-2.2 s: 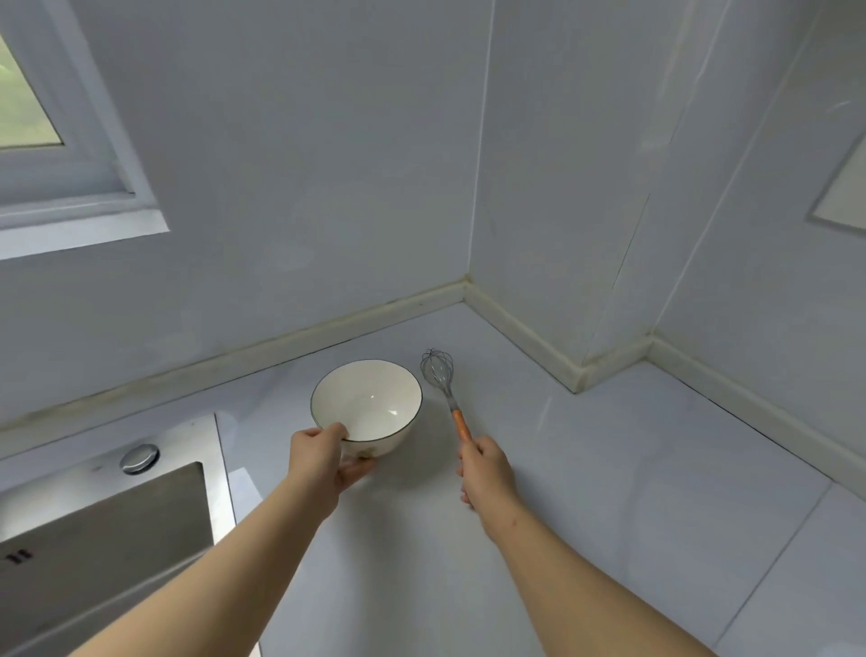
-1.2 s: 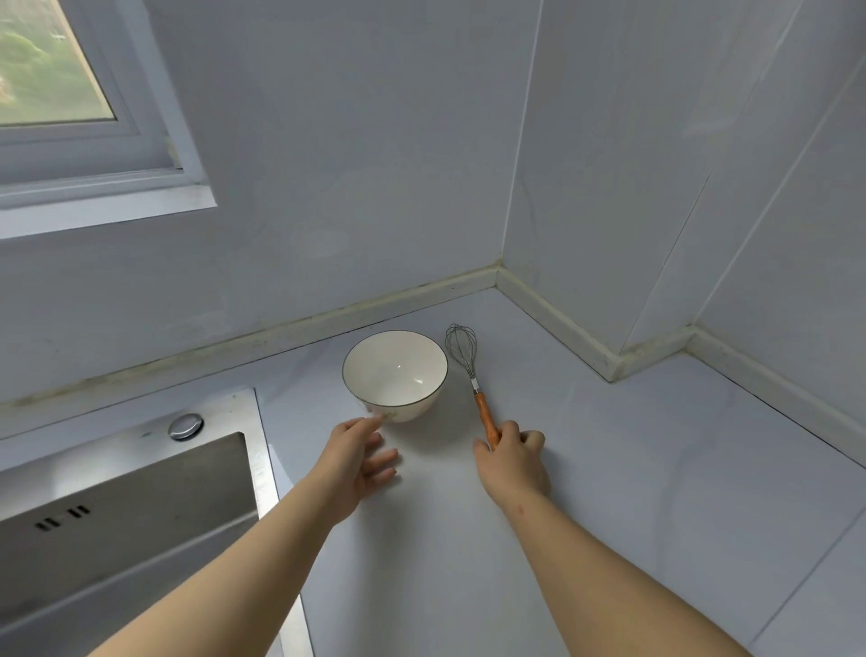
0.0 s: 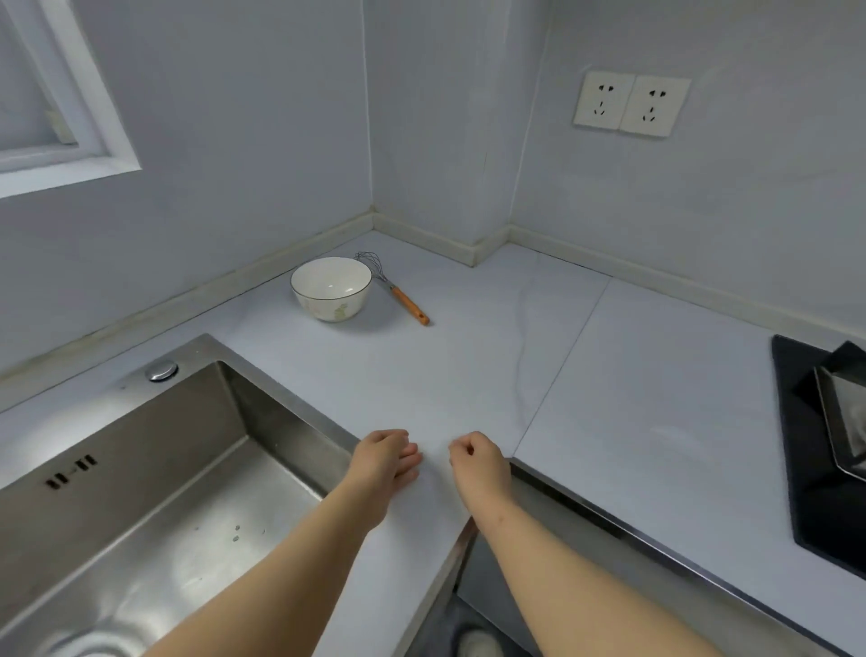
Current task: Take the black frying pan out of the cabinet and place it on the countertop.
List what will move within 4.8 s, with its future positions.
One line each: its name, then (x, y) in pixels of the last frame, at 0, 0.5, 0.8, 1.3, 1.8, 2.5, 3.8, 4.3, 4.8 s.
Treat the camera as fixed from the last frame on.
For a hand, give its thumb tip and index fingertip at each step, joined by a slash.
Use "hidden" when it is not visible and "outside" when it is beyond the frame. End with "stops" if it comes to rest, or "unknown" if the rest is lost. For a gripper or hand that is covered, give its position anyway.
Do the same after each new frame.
left hand: (401, 441)/(407, 438) (542, 597)/(551, 609) outside outside outside outside outside outside outside
right hand: (457, 444)/(445, 452) (617, 636)/outside outside unknown

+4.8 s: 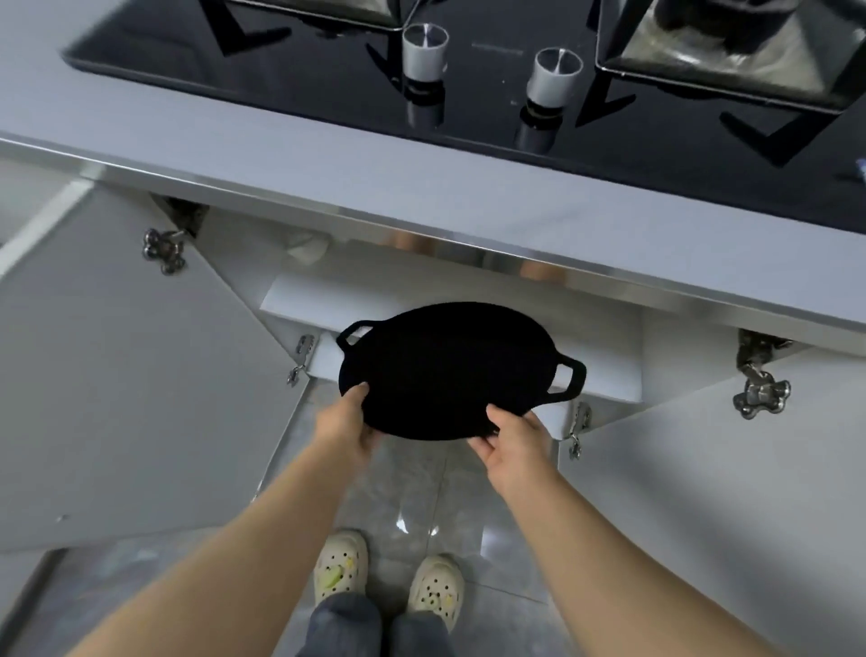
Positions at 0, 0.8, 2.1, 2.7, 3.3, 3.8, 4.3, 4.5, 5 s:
black two-handled frying pan: (451, 370) (288, 456) outside outside outside outside stops
white cabinet door with black knob: (135, 386) (135, 386) (135, 386) (135, 386) (135, 386) (135, 386) (135, 386) (135, 386) (215, 392)
left hand: (370, 387)/(368, 389) outside/(20, 611) outside outside unknown
right hand: (480, 409)/(488, 392) (337, 605)/(370, 530) outside outside outside outside outside outside outside

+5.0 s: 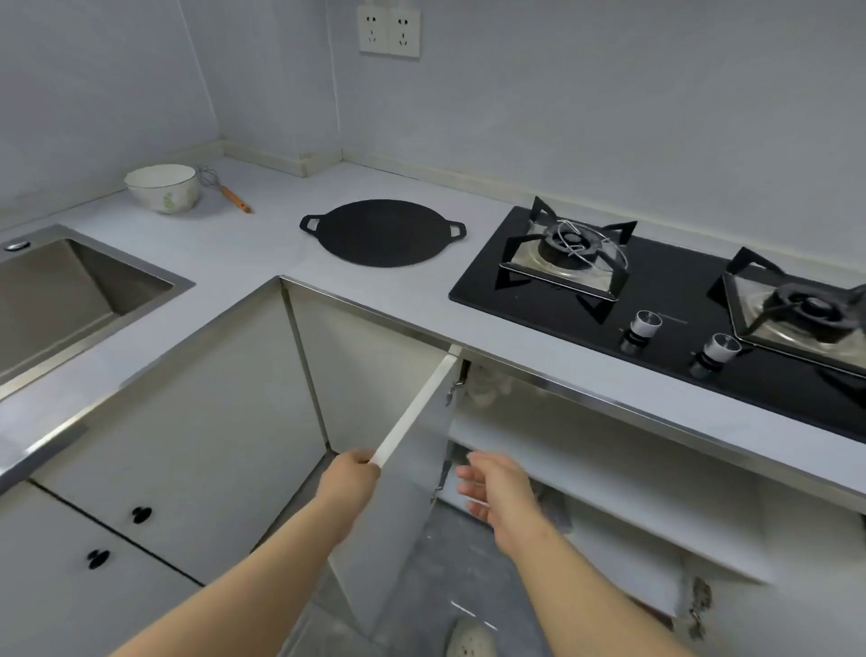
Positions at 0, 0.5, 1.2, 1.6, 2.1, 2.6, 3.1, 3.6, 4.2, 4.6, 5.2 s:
white cabinet door with black knob: (399, 494) (426, 514) (495, 487) (517, 469) (516, 456) (493, 452) stops
white cabinet door with black knob: (805, 610) (805, 610) (805, 610) (805, 610) (805, 610) (805, 610) outside outside (771, 608) (747, 567) (762, 543)
left hand: (370, 473)/(388, 466) (403, 509)/(422, 491) (561, 509)/(548, 502) (618, 471)/(621, 474) (635, 434)/(638, 434) (761, 523)/(759, 506) outside (865, 637)/outside (739, 540)/(755, 543) (672, 500)/(687, 508) (677, 468)/(691, 455)
right hand: (471, 462)/(468, 458) (554, 514)/(552, 513) (672, 531)/(670, 530) (703, 523)/(702, 522) (702, 482)/(704, 479) (850, 582)/(843, 570) outside outside (828, 574)/(840, 588) (790, 522)/(797, 531) (777, 502)/(774, 486)

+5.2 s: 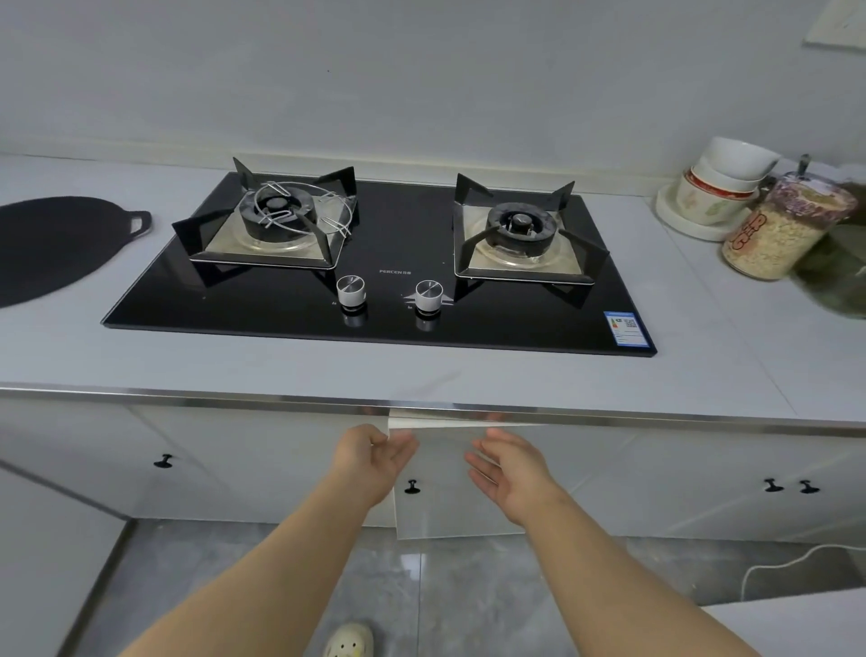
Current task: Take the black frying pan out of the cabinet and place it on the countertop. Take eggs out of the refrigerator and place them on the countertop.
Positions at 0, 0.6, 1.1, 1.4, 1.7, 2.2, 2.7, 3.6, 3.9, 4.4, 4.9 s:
left hand: (383, 450)/(392, 431) (397, 412)/(401, 413) (488, 413)/(493, 415) (706, 342)/(711, 347) outside unknown
right hand: (478, 445)/(479, 428) (482, 444)/(475, 439) (540, 421)/(531, 420) (790, 377)/(776, 372) outside unknown

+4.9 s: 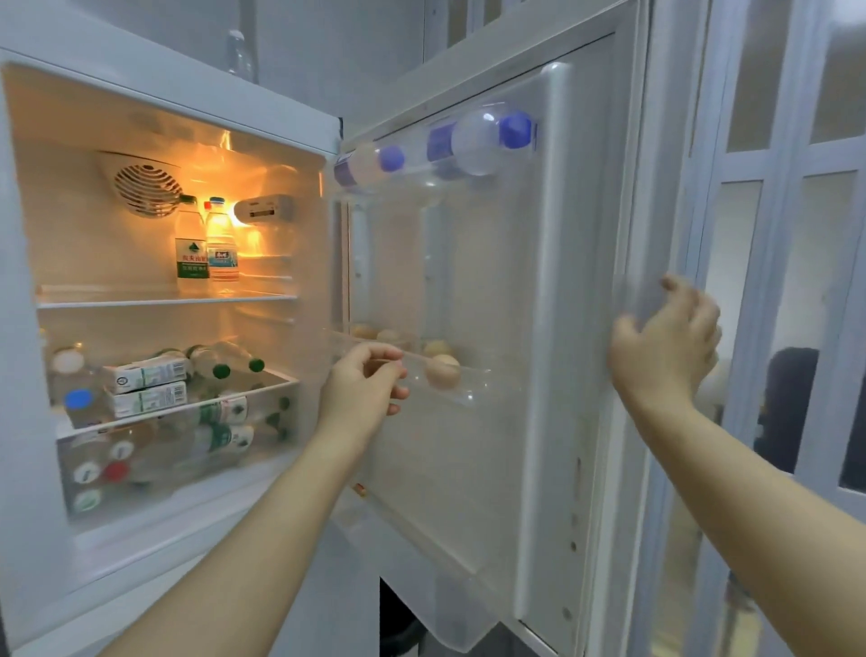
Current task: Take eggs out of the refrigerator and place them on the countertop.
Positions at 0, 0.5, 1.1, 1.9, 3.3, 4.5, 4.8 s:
white refrigerator door: (487, 339) (487, 318) (487, 318) (487, 318) (487, 318) hidden hidden
brown egg: (437, 350) hidden hidden hidden (335, 393) hidden hidden
brown egg: (442, 371) (442, 371) (465, 366) (486, 368) (457, 339) hidden hidden
left hand: (392, 362)/(402, 354) (420, 313)/(445, 315) (445, 352)/(473, 348) (449, 353)/(466, 345) (333, 357)/(343, 356) unknown
right hand: (636, 318)/(662, 283) (440, 343)/(427, 349) (442, 351)/(436, 356) (457, 348)/(472, 357) (423, 306)/(433, 314) unknown

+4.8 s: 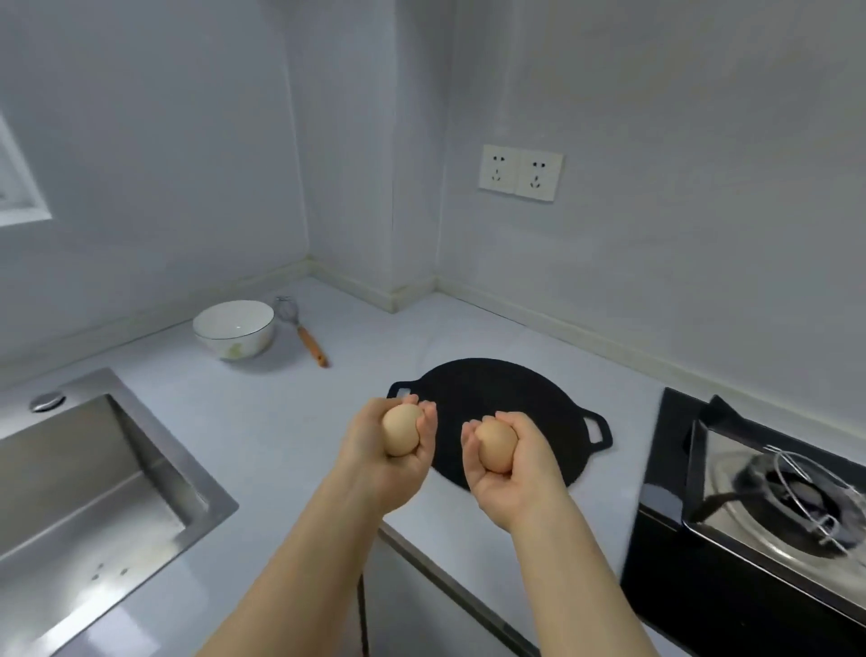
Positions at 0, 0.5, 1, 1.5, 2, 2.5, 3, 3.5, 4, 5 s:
brown egg: (402, 428) (298, 366) (218, 356) (233, 356) (236, 359) (237, 362) (241, 365) (256, 366) stops
brown egg: (495, 444) (368, 373) (269, 353) (268, 352) (270, 356) (271, 359) (275, 360) (283, 360) stops
left hand: (416, 398)/(423, 400) (303, 355)/(312, 355) (229, 356)/(233, 353) (244, 374)/(235, 356) (247, 378)/(237, 358) (249, 378)/(236, 357) (251, 386)/(237, 359) (249, 398)/(226, 363) (259, 401)/(225, 375) (254, 427)/(240, 399)
right hand: (484, 410)/(477, 419) (358, 359)/(359, 367) (277, 367)/(285, 352) (258, 371)/(268, 351) (258, 377)/(268, 354) (259, 378)/(271, 357) (263, 382)/(275, 355) (277, 389)/(285, 361) (285, 403)/(299, 375) (302, 423)/(329, 400)

